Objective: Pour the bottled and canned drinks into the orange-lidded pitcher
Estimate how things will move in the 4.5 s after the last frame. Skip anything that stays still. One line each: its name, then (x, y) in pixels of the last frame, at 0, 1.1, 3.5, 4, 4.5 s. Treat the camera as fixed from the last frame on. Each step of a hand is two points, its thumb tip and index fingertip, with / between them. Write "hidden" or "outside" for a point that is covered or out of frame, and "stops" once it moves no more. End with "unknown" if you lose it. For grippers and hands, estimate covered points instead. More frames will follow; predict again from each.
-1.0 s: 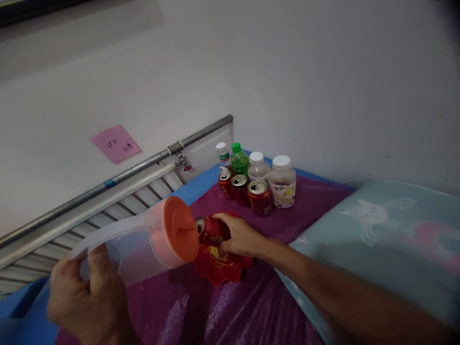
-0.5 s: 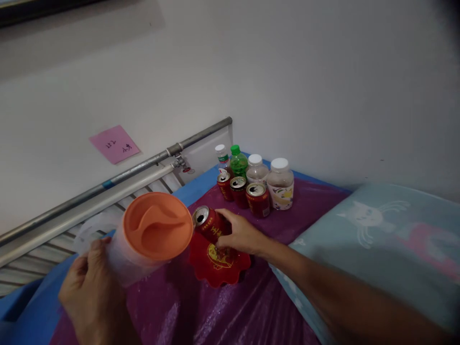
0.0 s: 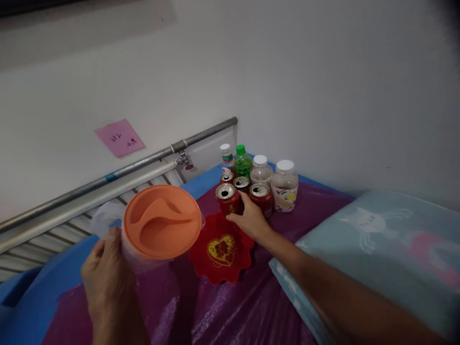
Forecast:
clear pitcher with orange lid: hidden (162, 230) hidden (132, 299) (132, 299)
red drink can: (229, 201) (217, 214) (233, 203) stops
green drink can: hidden (87, 267) (87, 267) (64, 283) (37, 302)
right hand: (228, 215)/(231, 192) (215, 231)/(215, 206) (220, 224)/(215, 219) (215, 225)/(215, 219) (215, 225)/(215, 217)

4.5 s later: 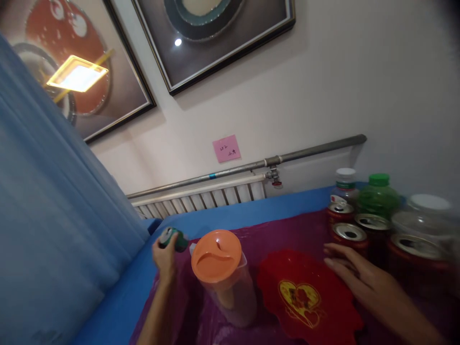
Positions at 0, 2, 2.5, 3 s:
clear pitcher with orange lid: (224, 277) hidden (251, 225) hidden
green drink can: (173, 240) (306, 276) (307, 275) (306, 281)
right hand: (326, 258)/(322, 249) (326, 309)/(307, 252) (322, 301)/(304, 252) (318, 305)/(299, 255)

